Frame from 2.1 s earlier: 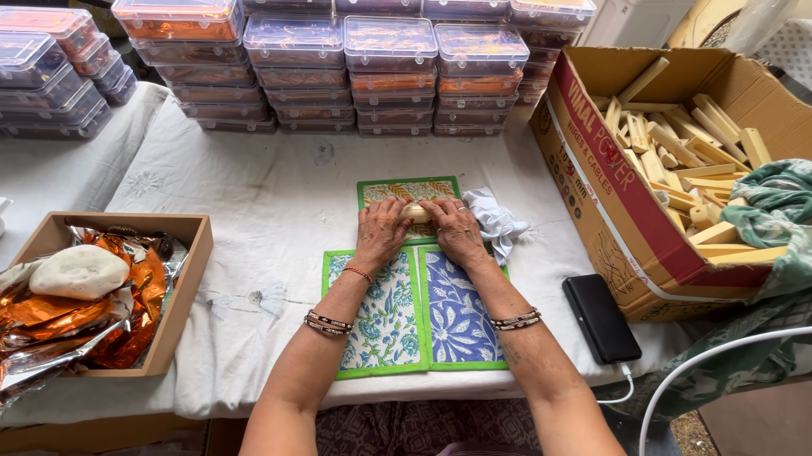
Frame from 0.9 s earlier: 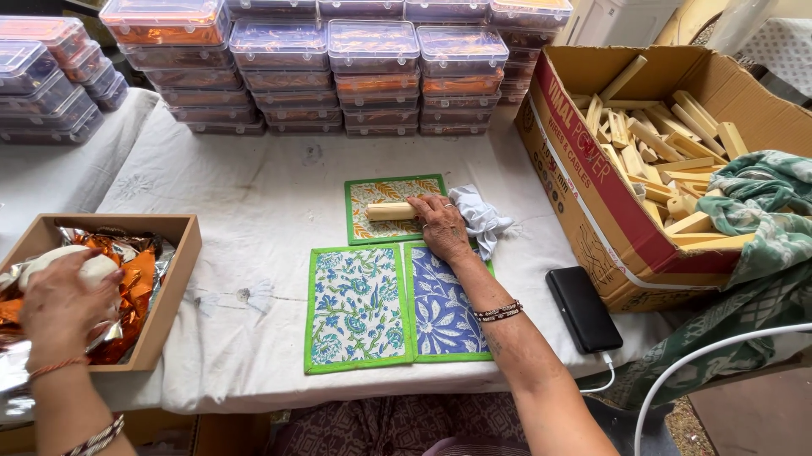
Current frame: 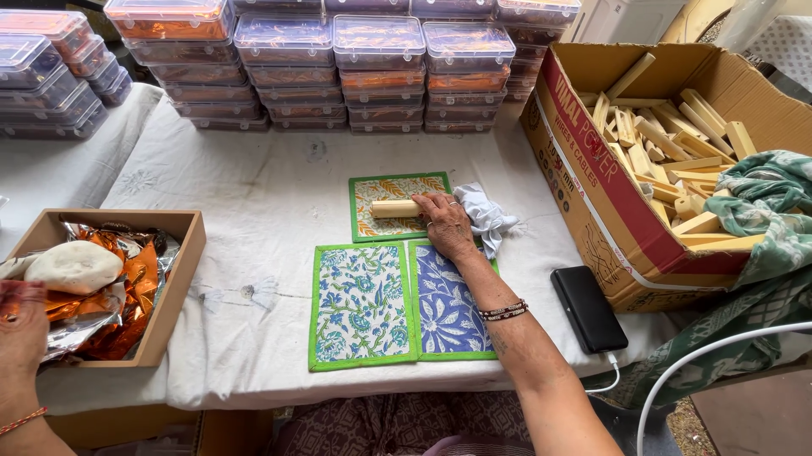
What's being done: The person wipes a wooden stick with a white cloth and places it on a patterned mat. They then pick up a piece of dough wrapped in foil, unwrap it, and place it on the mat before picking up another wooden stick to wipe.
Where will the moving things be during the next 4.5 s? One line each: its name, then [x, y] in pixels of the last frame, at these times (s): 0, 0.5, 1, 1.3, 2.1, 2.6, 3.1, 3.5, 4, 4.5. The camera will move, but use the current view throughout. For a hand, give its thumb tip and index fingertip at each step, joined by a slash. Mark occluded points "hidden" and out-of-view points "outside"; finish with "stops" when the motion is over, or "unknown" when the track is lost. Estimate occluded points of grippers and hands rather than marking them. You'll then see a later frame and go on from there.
pale wooden stick: [400, 208] [400, 208] [400, 209] [401, 210] [406, 205] [413, 198] [424, 196] [426, 197] [441, 197] [452, 183]
orange and silver foil sheet: hidden hidden [59, 307] [37, 293] [63, 295] [355, 198] [356, 210] [338, 212] [397, 193] [400, 203]
left hand: [40, 301]/[32, 302] [95, 302]/[59, 286] [42, 301]/[38, 304] [16, 300]/[30, 306] [73, 260]/[77, 255] [374, 194]/[371, 188] [389, 222]/[393, 204] [386, 222]/[383, 210] [404, 222]/[412, 205] [399, 212]/[396, 213]
right hand: [429, 216]/[415, 196] [430, 216]/[416, 197] [430, 215]/[416, 197] [431, 216]/[417, 198] [434, 212]/[421, 194] [442, 210]/[429, 190] [445, 207]/[441, 189] [448, 209]/[444, 190] [452, 206]/[448, 187] [468, 201]/[466, 183]

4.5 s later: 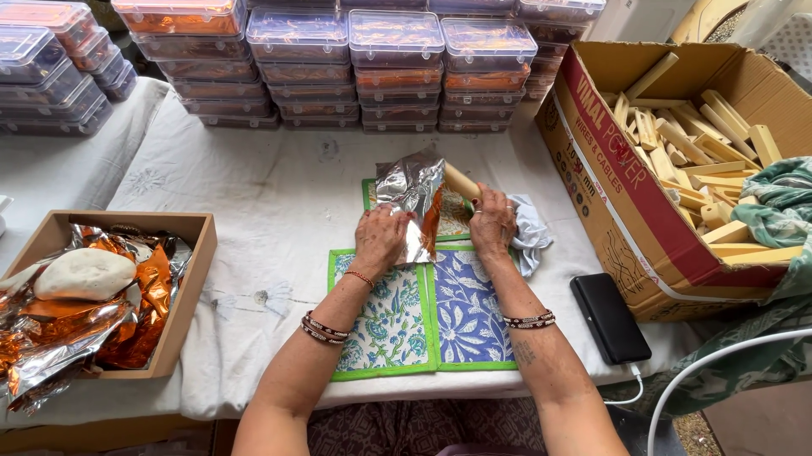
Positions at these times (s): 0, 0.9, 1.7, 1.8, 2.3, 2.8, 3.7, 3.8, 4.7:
pale wooden stick: [463, 185] [429, 203] [416, 222] [419, 217] [433, 195] [419, 222] hidden hidden hidden
left hand: [409, 215]/[405, 215] [410, 223]/[404, 215] [418, 219]/[413, 208] [432, 238]/[429, 235] [426, 228]/[423, 219] [425, 256]/[427, 229] [400, 220]/[400, 211] [398, 219]/[401, 212] [399, 199]/[402, 188]
right hand: [479, 204]/[477, 185] [458, 218]/[445, 199] [425, 236]/[421, 211] [433, 231]/[423, 208] [458, 215]/[452, 192] [438, 233]/[424, 212] [440, 221]/[435, 211] [441, 220]/[435, 211] [477, 187]/[449, 188]

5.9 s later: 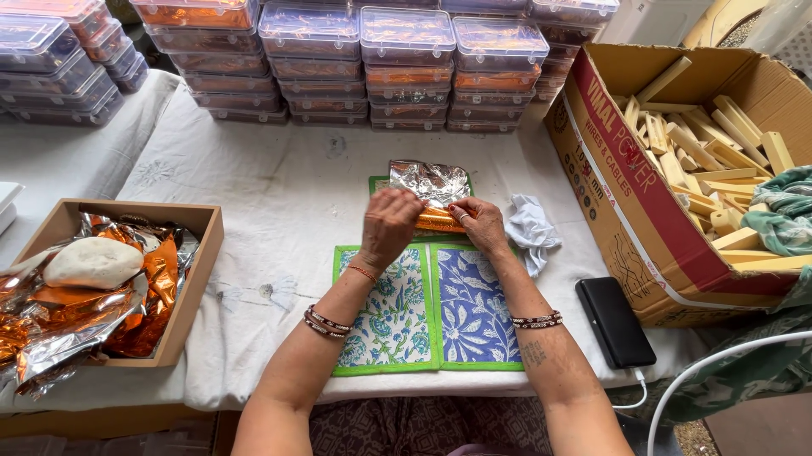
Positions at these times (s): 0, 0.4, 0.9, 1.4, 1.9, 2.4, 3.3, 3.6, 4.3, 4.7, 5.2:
orange and silver foil sheet: [429, 198] [429, 194] [429, 195] [426, 199] [426, 198] [425, 204] [425, 212] stops
left hand: [421, 208]/[422, 202] [422, 228]/[431, 209] [418, 228]/[429, 206] [420, 231]/[417, 213] [414, 222]/[411, 205] [415, 226]/[407, 205] [407, 217]/[401, 211] [408, 212]/[407, 205] [407, 215]/[403, 208] [405, 211]/[399, 212] [412, 226]/[406, 204]
right hand: [452, 209]/[450, 206] [452, 206]/[450, 204] [442, 219]/[445, 208] [444, 217]/[445, 205] [442, 221]/[445, 197] [445, 219]/[446, 210] [445, 214]/[446, 212] [445, 210]/[448, 209] [442, 217]/[442, 210] [442, 214]/[442, 211] [440, 221]/[443, 204]

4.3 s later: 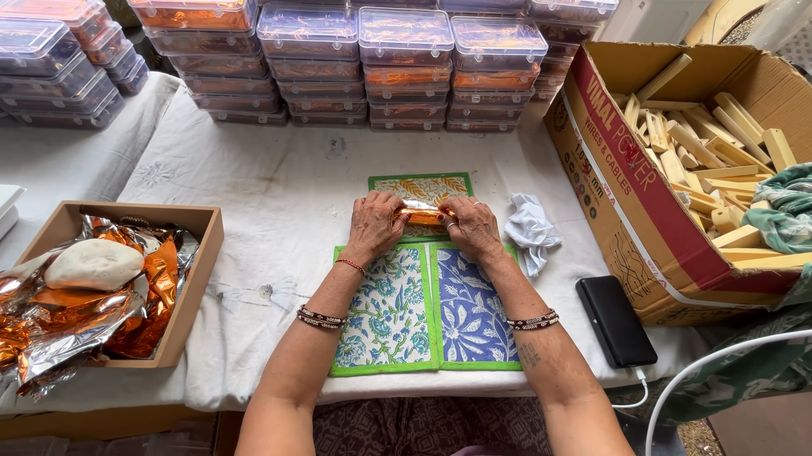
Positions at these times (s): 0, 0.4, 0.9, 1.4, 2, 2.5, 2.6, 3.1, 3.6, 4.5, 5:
orange and silver foil sheet: [422, 214] [423, 218] [423, 213] [422, 215] [424, 213] [425, 213] [425, 214] [423, 212] [430, 198] [544, 137] [543, 140]
left hand: [406, 214]/[402, 207] [404, 210]/[398, 212] [411, 225]/[405, 203] [408, 220]/[404, 207] [404, 222]/[407, 202] [405, 216]/[408, 203] [411, 224]/[409, 205] [404, 214]/[404, 202] [403, 209]/[396, 183] [407, 219]/[405, 194] [406, 216]/[404, 194]
right hand: [441, 216]/[441, 209] [441, 213]/[440, 210] [439, 220]/[441, 203] [443, 216]/[440, 209] [444, 227]/[441, 204] [444, 217]/[443, 202] [442, 229]/[442, 206] [445, 219]/[440, 202] [457, 215]/[451, 192] [545, 151]/[556, 144] [548, 158]/[555, 151]

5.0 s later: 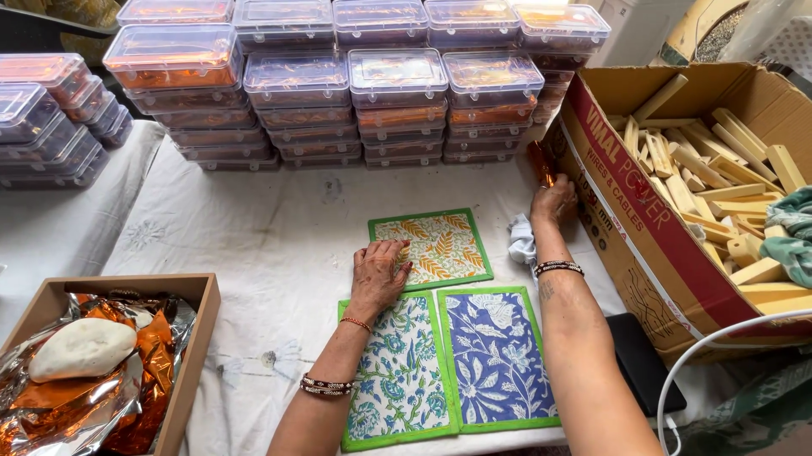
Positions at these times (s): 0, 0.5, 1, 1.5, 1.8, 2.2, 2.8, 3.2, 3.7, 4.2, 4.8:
round wooden stick with hole: hidden hidden hidden hidden hidden hidden hidden [620, 147] [623, 99] [478, 245] [448, 248]
flat wooden stick: hidden hidden hidden hidden hidden hidden hidden hidden [537, 94] [418, 266] [434, 261]
left hand: [409, 264]/[405, 241] [406, 262]/[403, 245] [404, 267]/[403, 251] [406, 267]/[404, 251] [405, 268]/[403, 253] [405, 268]/[402, 253] [405, 267]/[402, 254] [406, 265]/[403, 252] [404, 264]/[402, 251] [386, 250]/[397, 249] [419, 265]/[409, 245]
right hand: [548, 187]/[554, 179] [535, 180]/[546, 175] [665, 138]/[676, 129] [683, 164]/[691, 149] [682, 156]/[678, 142] [695, 168]/[672, 143] [617, 143]/[622, 129] [635, 163]/[637, 142] [599, 106]/[565, 91] [468, 262]/[437, 259] [481, 232]/[494, 215]

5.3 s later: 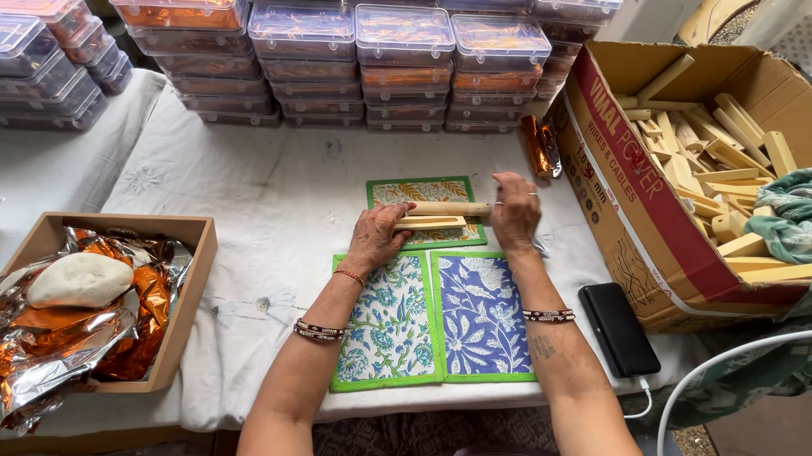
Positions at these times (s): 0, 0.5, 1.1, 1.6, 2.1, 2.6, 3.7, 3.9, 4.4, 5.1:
white cloth: [539, 246] [539, 246] [478, 201] [421, 210] [463, 182] [450, 199] [444, 210] [410, 219] [476, 189] [433, 215]
round wooden stick with hole: [449, 209] [430, 221] [437, 219] hidden hidden hidden [421, 196] [433, 195] [432, 196] [408, 218]
flat wooden stick: [430, 223] [427, 236] [408, 198] [424, 208] [439, 219] [431, 220] hidden hidden hidden hidden
left hand: [411, 235]/[412, 206] [419, 234]/[410, 199] [396, 219]/[390, 198] [415, 235]/[412, 222] [419, 235]/[418, 212] [421, 234]/[419, 208] [407, 209]/[405, 204] [410, 209]/[419, 212] [419, 209]/[425, 201] [416, 214]/[406, 206]
right hand: [499, 186]/[497, 176] [459, 224]/[440, 212] [474, 208]/[488, 186] [423, 232]/[414, 203] [474, 193]/[479, 175] [466, 213]/[459, 191] [448, 214]/[449, 195] [423, 234]/[415, 206] [476, 187]/[469, 186] [450, 229]/[436, 205]

